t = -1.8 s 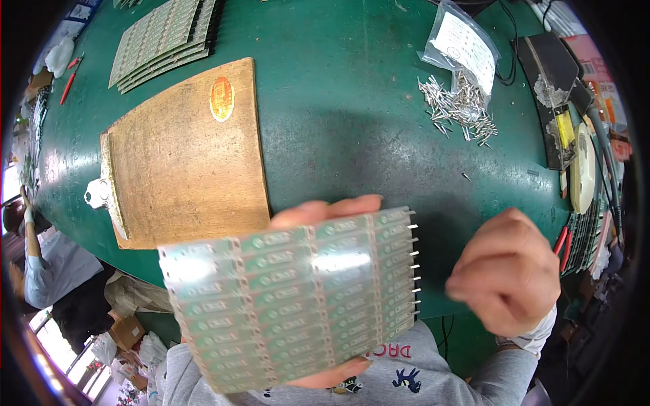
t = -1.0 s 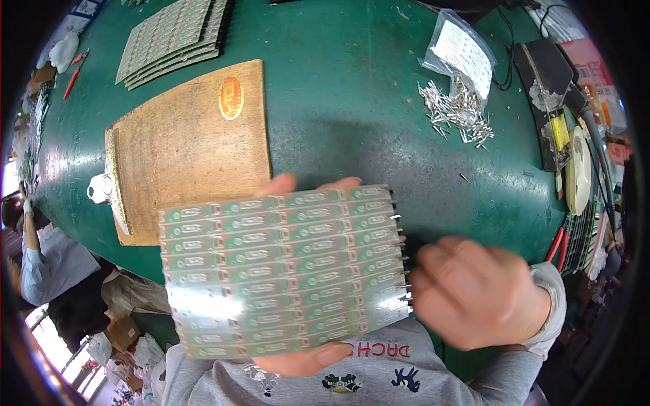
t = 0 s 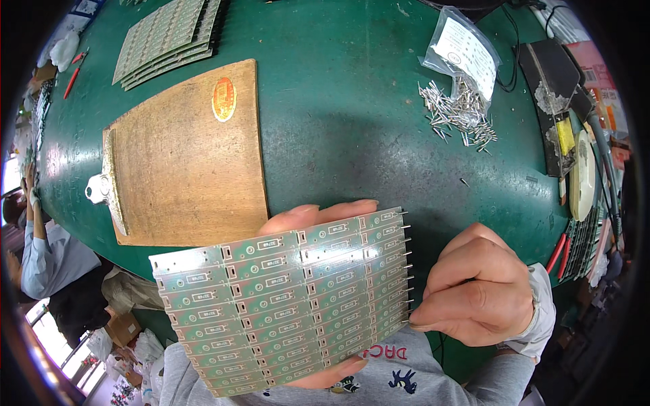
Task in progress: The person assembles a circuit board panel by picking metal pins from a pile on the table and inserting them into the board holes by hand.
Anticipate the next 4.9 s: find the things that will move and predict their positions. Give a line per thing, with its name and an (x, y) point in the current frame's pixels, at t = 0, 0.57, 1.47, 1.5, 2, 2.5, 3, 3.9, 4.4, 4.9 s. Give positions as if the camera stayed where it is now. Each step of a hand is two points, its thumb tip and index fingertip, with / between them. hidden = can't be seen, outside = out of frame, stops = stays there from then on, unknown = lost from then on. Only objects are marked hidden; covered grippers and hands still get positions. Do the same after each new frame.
green circuit board panel: (290, 299) (289, 301) (326, 312) (327, 314) (329, 316) (326, 317) (322, 318) (327, 313) (323, 319) (323, 317)
small metal pin: (463, 181) (463, 181) hidden hidden hidden (396, 348) hidden hidden hidden hidden
left hand: (350, 338)/(301, 191) (359, 323)/(335, 187) (372, 356)/(386, 226) (370, 363)/(382, 223) (378, 377)/(398, 231) (379, 356)/(390, 231) (381, 376)/(391, 232) (366, 366)/(384, 237) (381, 363)/(389, 251) (381, 361)/(386, 236)
right hand: (411, 326)/(413, 315) (427, 326)/(414, 315) (483, 206)/(475, 182) (483, 204)/(474, 182) (426, 337)/(416, 334) (406, 339)/(403, 339) (410, 341)/(402, 344) (500, 178)/(502, 168) (421, 338)/(412, 333) (410, 340)/(411, 328)

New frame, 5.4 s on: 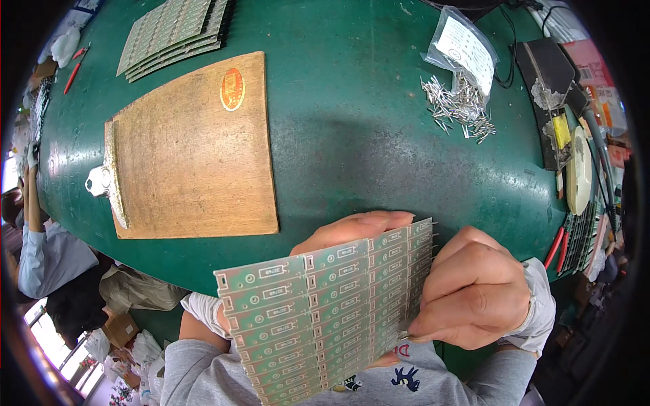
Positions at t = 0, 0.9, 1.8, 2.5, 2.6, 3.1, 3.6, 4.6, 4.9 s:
green circuit board panel: (329, 307) (331, 306) (343, 305) (343, 320) (341, 321) (343, 321) (345, 326) (341, 319) (335, 314)
right hand: (415, 333)/(417, 320) (478, 186)/(472, 157) (483, 160)/(478, 138) (427, 265)/(434, 240) (423, 257)/(431, 229) (424, 255)/(433, 229) (432, 264)/(431, 233) (473, 193)/(470, 162) (470, 186)/(466, 159)

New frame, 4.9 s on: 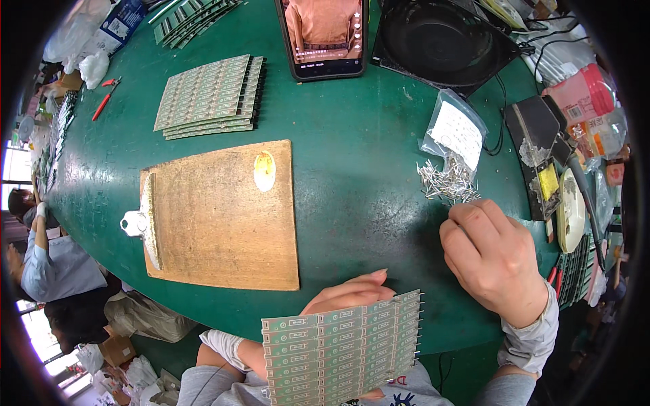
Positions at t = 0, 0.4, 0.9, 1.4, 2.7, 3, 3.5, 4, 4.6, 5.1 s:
left hand: (386, 389)/(384, 298) (380, 391)/(379, 300) (374, 394)/(353, 295) (388, 389)/(354, 292) (301, 391)/(370, 316) (282, 392)/(374, 334) (238, 344)/(364, 301) (239, 332)/(356, 303) (235, 350)/(349, 306) (222, 351)/(355, 299)
right hand: (457, 248)/(453, 227) (452, 260)/(453, 237) (411, 315)/(416, 303) (408, 312)/(411, 302) (466, 218)/(462, 202) (465, 233)/(455, 216) (420, 332)/(421, 321) (410, 330)/(414, 312) (409, 335)/(412, 317) (430, 329)/(411, 323)

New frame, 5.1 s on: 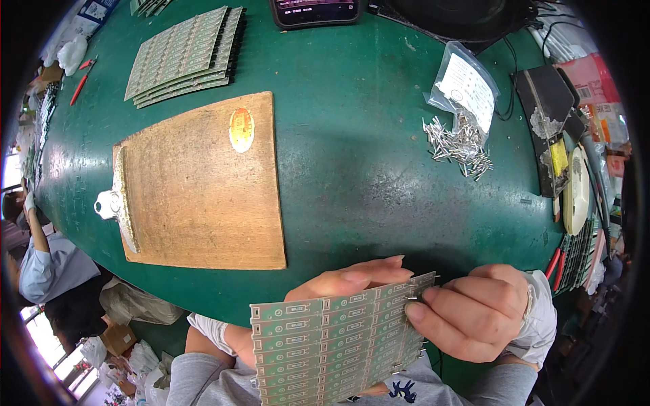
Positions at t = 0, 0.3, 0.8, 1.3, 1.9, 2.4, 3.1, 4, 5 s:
left hand: (204, 343)/(350, 282) (213, 351)/(349, 291) (243, 376)/(348, 298) (292, 391)/(345, 285) (347, 392)/(328, 257) (356, 390)/(359, 279) (213, 338)/(352, 278) (266, 386)/(347, 279) (306, 393)/(371, 282)
right hand: (434, 311)/(415, 306) (484, 238)/(483, 211) (499, 189)/(506, 139) (482, 180)/(478, 161) (440, 287)/(448, 277) (412, 319)/(416, 304) (412, 321)/(416, 306) (426, 320)/(413, 312) (474, 197)/(464, 174)

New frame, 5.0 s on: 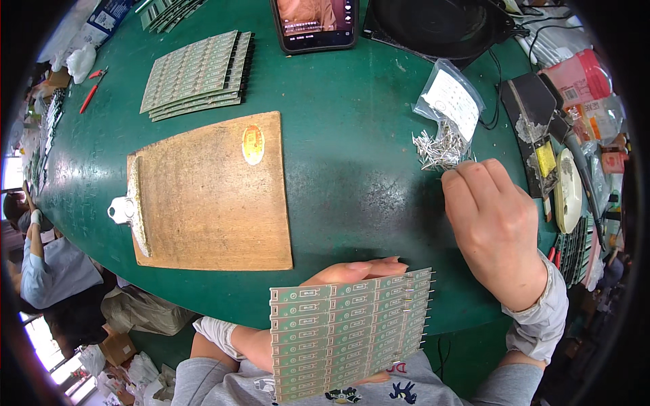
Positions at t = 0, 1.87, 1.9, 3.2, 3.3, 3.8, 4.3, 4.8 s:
left hand: (313, 384)/(373, 273) (353, 373)/(372, 273) (347, 366)/(377, 271) (383, 376)/(373, 259) (379, 383)/(369, 271) (260, 365)/(361, 274) (206, 330)/(360, 271) (211, 323)/(360, 279)
right hand: (467, 203)/(456, 181) (433, 329)/(411, 324) (434, 326)/(411, 324) (442, 316)/(440, 303) (433, 326)/(422, 322) (425, 328)/(415, 320) (432, 334)/(417, 330) (434, 331)/(412, 330)

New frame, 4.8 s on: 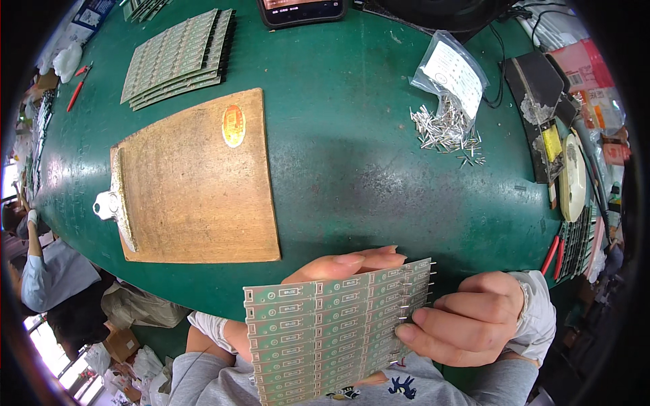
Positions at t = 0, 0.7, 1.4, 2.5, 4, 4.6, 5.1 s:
left hand: (196, 321)/(347, 272) (366, 371)/(350, 258) (378, 376)/(357, 255) (201, 353)/(339, 263) (321, 385)/(319, 227) (378, 376)/(365, 254) (382, 390)/(363, 237)
right hand: (432, 324)/(408, 324) (481, 182)/(477, 161) (424, 326)/(413, 320) (427, 337)/(414, 329) (477, 197)/(472, 171) (437, 340)/(423, 326) (411, 332)/(400, 334)

